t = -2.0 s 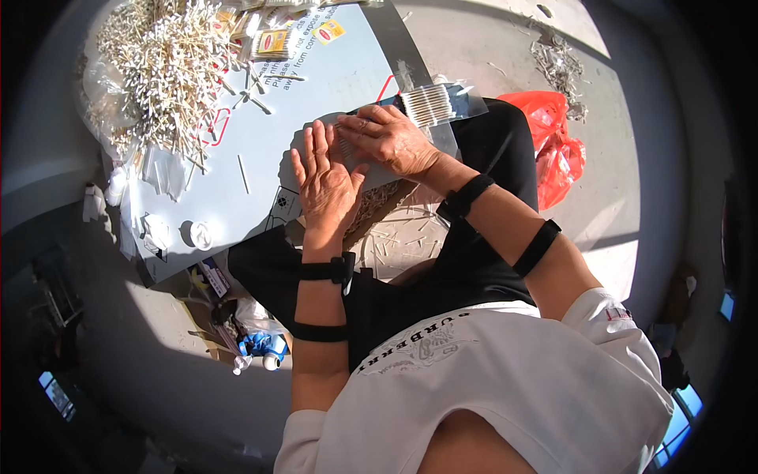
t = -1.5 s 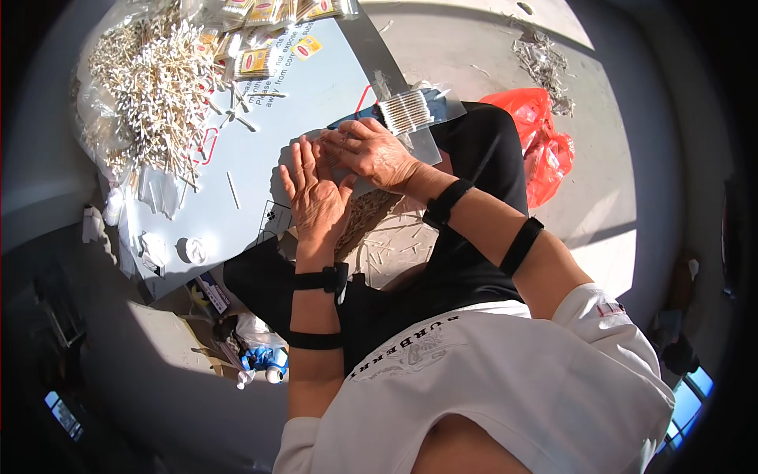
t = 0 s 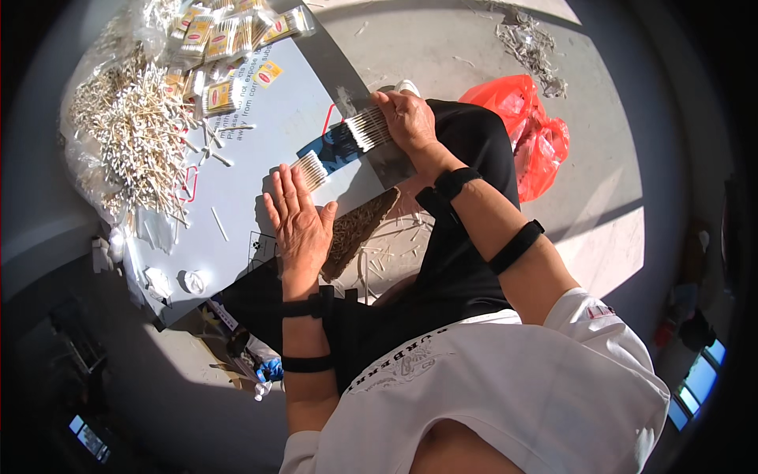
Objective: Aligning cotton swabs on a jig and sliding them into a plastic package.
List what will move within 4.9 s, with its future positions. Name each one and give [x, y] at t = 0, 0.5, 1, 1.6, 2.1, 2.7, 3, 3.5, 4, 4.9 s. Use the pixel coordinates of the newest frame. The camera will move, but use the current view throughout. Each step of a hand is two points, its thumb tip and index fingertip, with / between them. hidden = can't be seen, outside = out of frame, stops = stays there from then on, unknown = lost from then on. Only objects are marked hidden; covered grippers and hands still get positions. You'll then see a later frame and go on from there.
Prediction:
row of wooden cotton swabs: [309, 172] [339, 145] [343, 141] [348, 135] [350, 134] [352, 135] [358, 130] [368, 123] [374, 119] [376, 124]
left hand: [334, 199]/[294, 168] [362, 179]/[325, 141] unknown
right hand: [372, 96]/[381, 105] [372, 97]/[382, 108] [373, 97]/[382, 108] [373, 98]/[384, 109] [374, 97]/[386, 110] [389, 93]/[388, 106] [383, 96]/[382, 109] stops

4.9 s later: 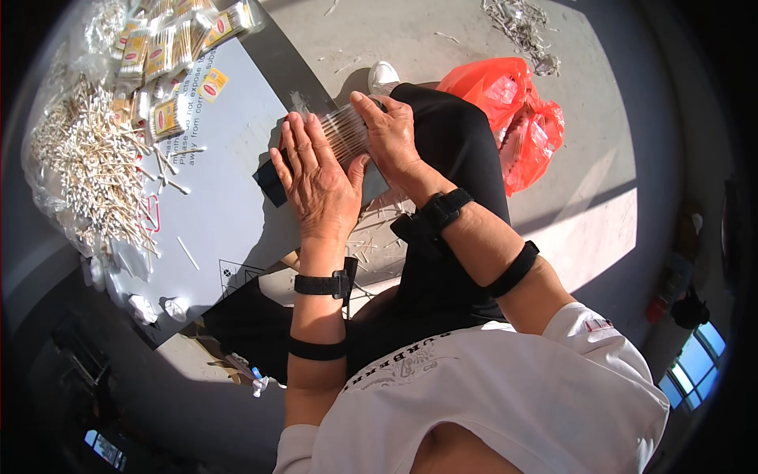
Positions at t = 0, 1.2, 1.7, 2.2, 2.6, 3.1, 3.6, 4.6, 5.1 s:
row of wooden cotton swabs: [338, 136] [336, 137] [342, 134] [349, 130] [317, 145] stops
row of wooden cotton swabs: hidden hidden hidden hidden hidden [169, 169] [200, 164] [214, 182] [218, 192]
left hand: [366, 153]/[308, 115] [291, 144]/[275, 117] [366, 152]/[309, 114] [369, 153]/[314, 115] [257, 188]/[228, 172] [210, 222]/[197, 214] [185, 156]/[169, 164] [207, 204]/[205, 192] [207, 211]/[204, 197]
right hand: [353, 96]/[350, 109] [352, 91]/[348, 107] [356, 94]/[349, 112] [362, 88]/[355, 113] [332, 98]/[337, 92] [188, 170]/[184, 150] [216, 154]/[210, 138] [249, 179]/[222, 160] [228, 169]/[206, 156]

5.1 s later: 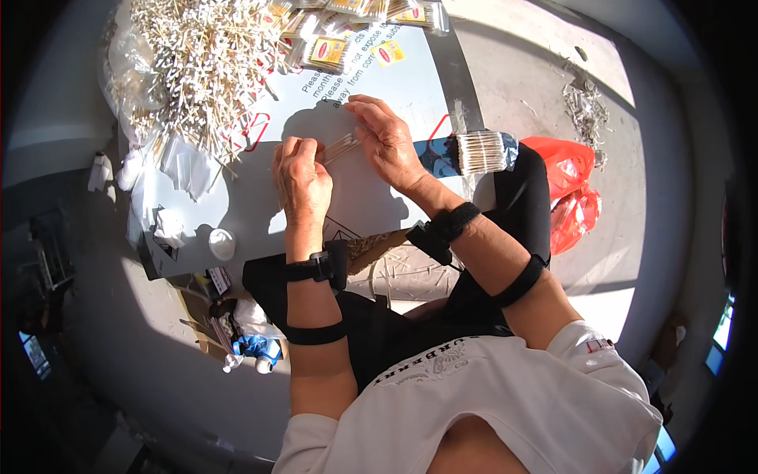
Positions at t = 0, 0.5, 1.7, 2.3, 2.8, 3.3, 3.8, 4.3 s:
row of wooden cotton swabs: [339, 147] [341, 153] [357, 165] [349, 189] [363, 162] [366, 166] [357, 167] [357, 167]
left hand: [308, 160]/[315, 145] [313, 155]/[297, 136] [338, 174]/[324, 147] [354, 181]/[338, 157] [368, 172]/[337, 137] [377, 173]/[346, 137] [311, 148]/[305, 123] [289, 114]/[291, 101]
right hand: [361, 132]/[347, 108] [357, 138]/[346, 119] [382, 150]/[368, 130] [285, 91]/[291, 85] [320, 117]/[320, 109] [296, 103]/[300, 98] [341, 112]/[339, 100] [351, 120]/[350, 117]

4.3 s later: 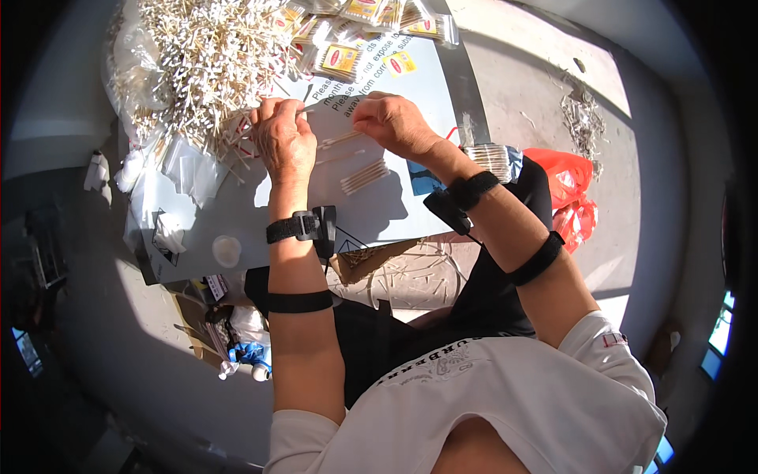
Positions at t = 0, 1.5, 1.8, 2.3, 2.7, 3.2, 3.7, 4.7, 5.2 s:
row of wooden cotton swabs: [365, 177] [366, 171] [366, 170] [373, 178] [375, 175] [375, 174] [376, 175] [378, 176] [383, 182]
left hand: [298, 120]/[300, 107] [335, 168]/[345, 153] [335, 163]/[343, 149] [346, 172]/[334, 143] [366, 192]/[353, 155] unknown
right hand: [360, 128]/[359, 126] [376, 150]/[379, 149] [384, 140]/[373, 134] [395, 153]/[382, 133] [398, 172]/[393, 160] [396, 181]/[392, 173] [395, 179]/[391, 170] [391, 168]/[388, 158] [299, 116]/[300, 111]

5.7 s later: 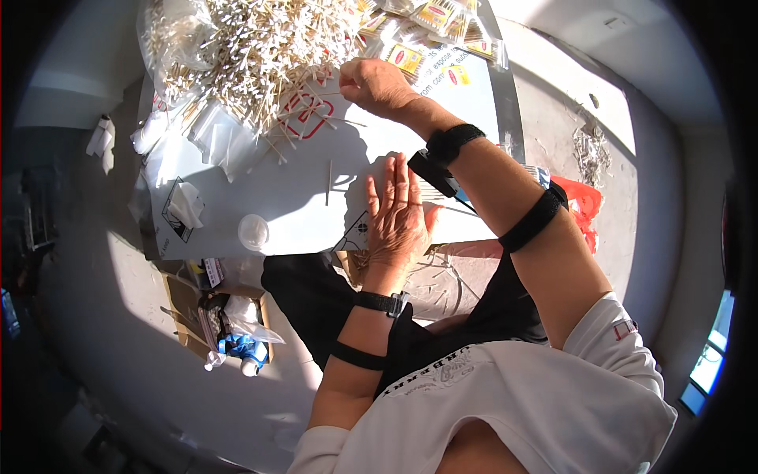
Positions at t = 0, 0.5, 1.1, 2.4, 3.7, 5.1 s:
left hand: [437, 208]/[408, 170] [439, 207]/[412, 162] [439, 207]/[411, 161] [410, 166]/[395, 134] [429, 206]/[423, 162] [441, 217]/[423, 169]
right hand: [341, 93]/[347, 89] [361, 117]/[368, 113] [341, 104]/[350, 101] [451, 161]/[445, 137] [436, 208]/[433, 173] [445, 198]/[438, 176]

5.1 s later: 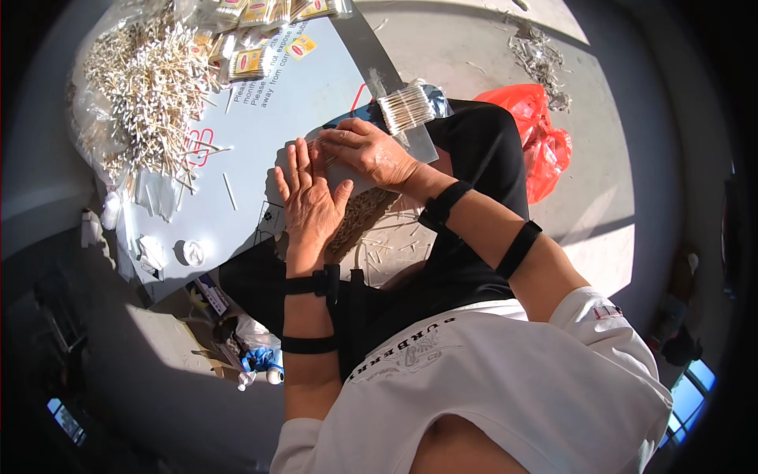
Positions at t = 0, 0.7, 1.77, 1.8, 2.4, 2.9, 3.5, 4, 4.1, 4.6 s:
row of wooden cotton swabs: [327, 159] [330, 147] hidden hidden hidden hidden [326, 147] [342, 142] [345, 142] [362, 137]
right hand: [342, 159]/[325, 142] [339, 148]/[326, 128] [333, 162]/[325, 139] [332, 163]/[325, 139] [331, 161]/[334, 144] [335, 166]/[332, 144] [428, 78]/[436, 75] [404, 79]/[421, 100] [402, 81]/[421, 101] [403, 81]/[412, 98]

